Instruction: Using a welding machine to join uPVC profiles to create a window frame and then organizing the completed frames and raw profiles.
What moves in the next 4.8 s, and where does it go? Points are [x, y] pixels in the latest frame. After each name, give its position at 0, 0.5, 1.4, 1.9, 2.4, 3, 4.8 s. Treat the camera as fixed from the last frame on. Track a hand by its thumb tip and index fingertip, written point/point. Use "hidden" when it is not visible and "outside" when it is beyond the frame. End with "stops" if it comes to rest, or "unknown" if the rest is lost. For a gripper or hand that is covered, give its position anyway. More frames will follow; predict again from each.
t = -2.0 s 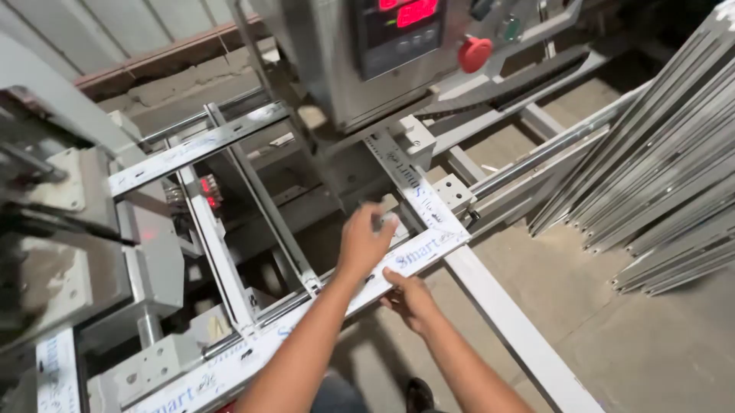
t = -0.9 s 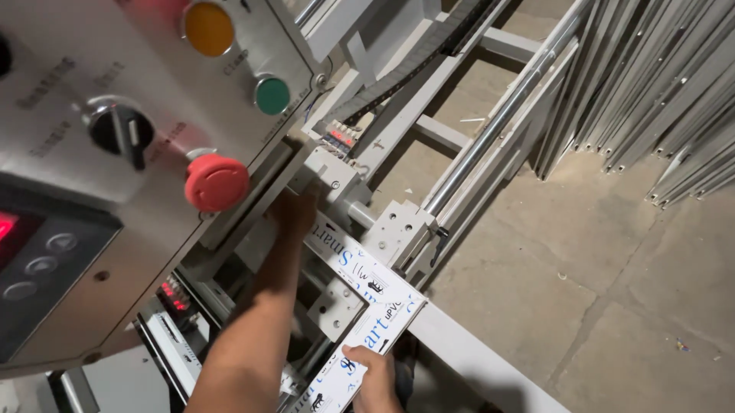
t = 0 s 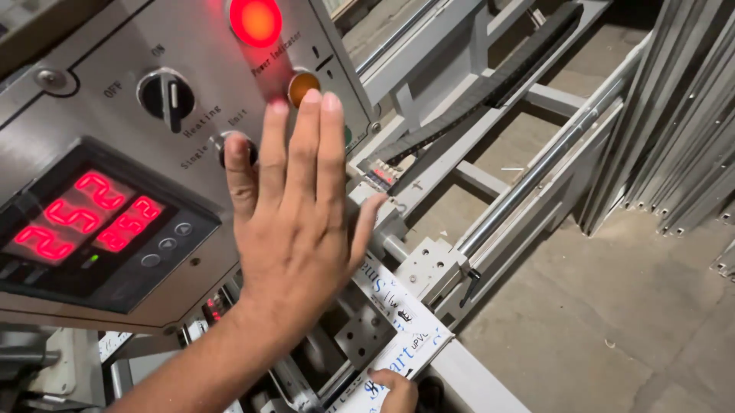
left hand: [387, 198]/[319, 108] [357, 192]/[335, 125] [352, 197]/[336, 145] [392, 320]/[381, 271] outside outside outside

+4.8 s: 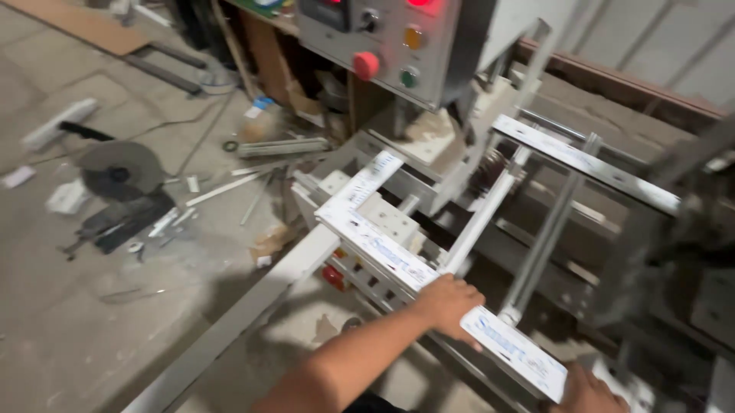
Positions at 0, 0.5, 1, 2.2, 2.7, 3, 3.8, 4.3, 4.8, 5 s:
white uPVC window frame with printed film: [471, 319] [415, 274] [469, 315] [486, 327] [483, 325] stops
right hand: [555, 397]/[567, 371] [409, 320]/[405, 301] [540, 402]/[545, 365] [519, 351]/[568, 332] [517, 349]/[549, 333] [514, 350]/[551, 330] outside [499, 380]/[550, 350] [490, 375]/[525, 329] [500, 371]/[528, 343]

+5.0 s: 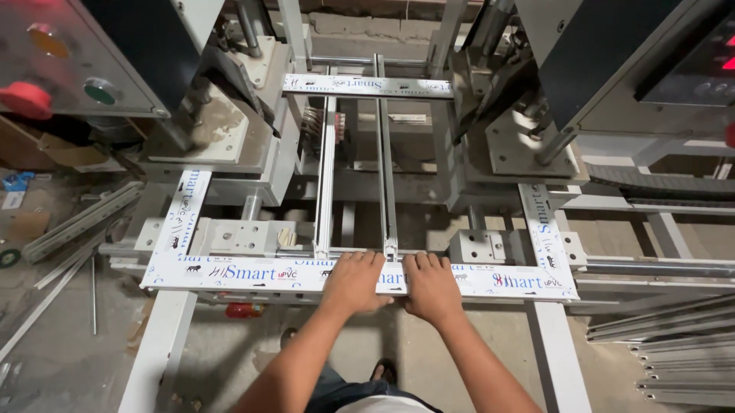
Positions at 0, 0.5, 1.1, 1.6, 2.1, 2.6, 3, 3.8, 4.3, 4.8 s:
left hand: [387, 304]/[378, 265] [389, 304]/[378, 263] [388, 303]/[378, 265] [388, 305]/[378, 264] [385, 304]/[378, 266] [384, 304]/[377, 264] [384, 303]/[378, 263] [384, 300]/[379, 259] [383, 287]/[379, 258] [384, 304]/[378, 261]
right hand: [401, 301]/[408, 264] [395, 304]/[408, 268] [400, 300]/[406, 267] [400, 300]/[409, 267] [396, 303]/[408, 268] [399, 303]/[407, 267] [396, 300]/[408, 266] [399, 295]/[408, 266] [407, 285]/[408, 263] [398, 301]/[408, 267]

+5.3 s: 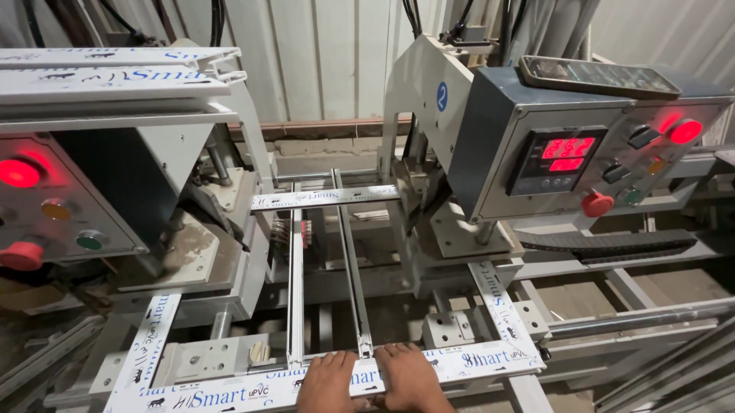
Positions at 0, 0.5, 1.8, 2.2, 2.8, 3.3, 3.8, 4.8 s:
left hand: [362, 408]/[354, 361] [367, 403]/[353, 363] outside/[331, 365] [348, 409]/[334, 368] [349, 403]/[326, 332] [335, 397]/[332, 370] [354, 410]/[344, 366] [342, 404]/[332, 354]
right hand: [379, 399]/[381, 360] [380, 397]/[382, 359] [378, 404]/[379, 362] [376, 407]/[378, 353] [439, 360]/[446, 342] [332, 389]/[341, 359] [438, 327]/[453, 295] [343, 363]/[356, 332]

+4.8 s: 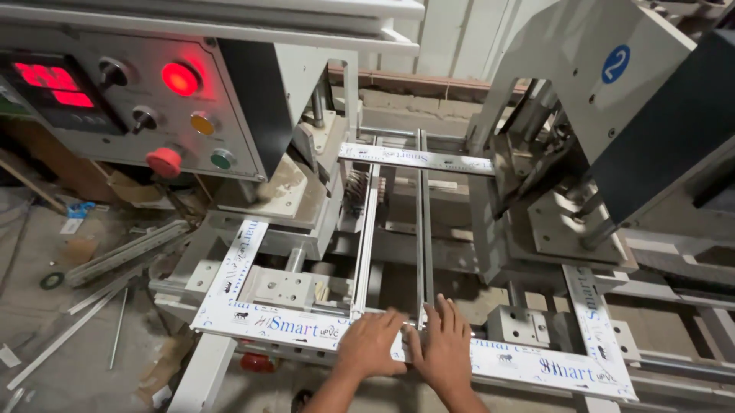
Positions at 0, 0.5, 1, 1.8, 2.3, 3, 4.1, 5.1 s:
left hand: [403, 366]/[401, 317] [408, 375]/[400, 326] [409, 374]/[400, 324] [413, 375]/[411, 325] [412, 374]/[417, 323] [404, 370]/[415, 321] [405, 371]/[399, 331] [409, 369]/[404, 311]
right hand: [411, 329]/[429, 303] [516, 321]/[545, 300] [473, 358]/[494, 316] [510, 337]/[534, 309] [496, 350]/[515, 328] [437, 354]/[442, 337] [403, 330]/[423, 328] [496, 374]/[506, 332]

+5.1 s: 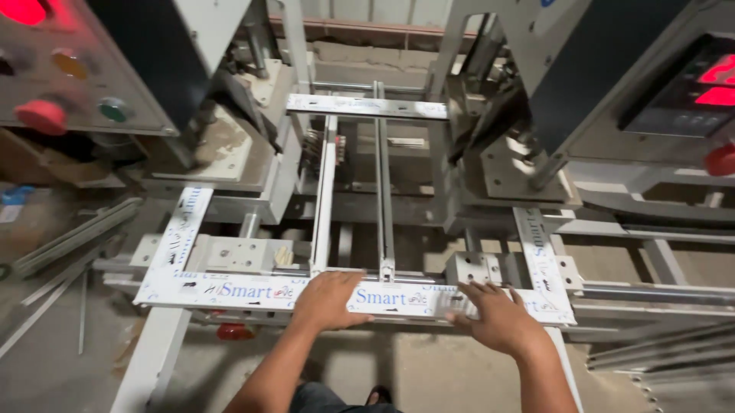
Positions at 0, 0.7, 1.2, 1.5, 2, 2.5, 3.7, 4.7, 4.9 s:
left hand: [368, 321]/[360, 266] [368, 327]/[362, 281] [371, 321]/[361, 262] [368, 323]/[365, 282] [369, 326]/[365, 280] [376, 326]/[368, 268] [371, 327]/[365, 284] [370, 321]/[363, 265] [371, 325]/[363, 282]
right hand: [450, 316]/[460, 277] [422, 310]/[427, 285] [503, 286]/[524, 271] [415, 272]/[440, 236] [411, 314]/[417, 293] [517, 294]/[546, 278] [522, 273]/[551, 256] [386, 296]/[398, 272] [464, 255]/[483, 226]

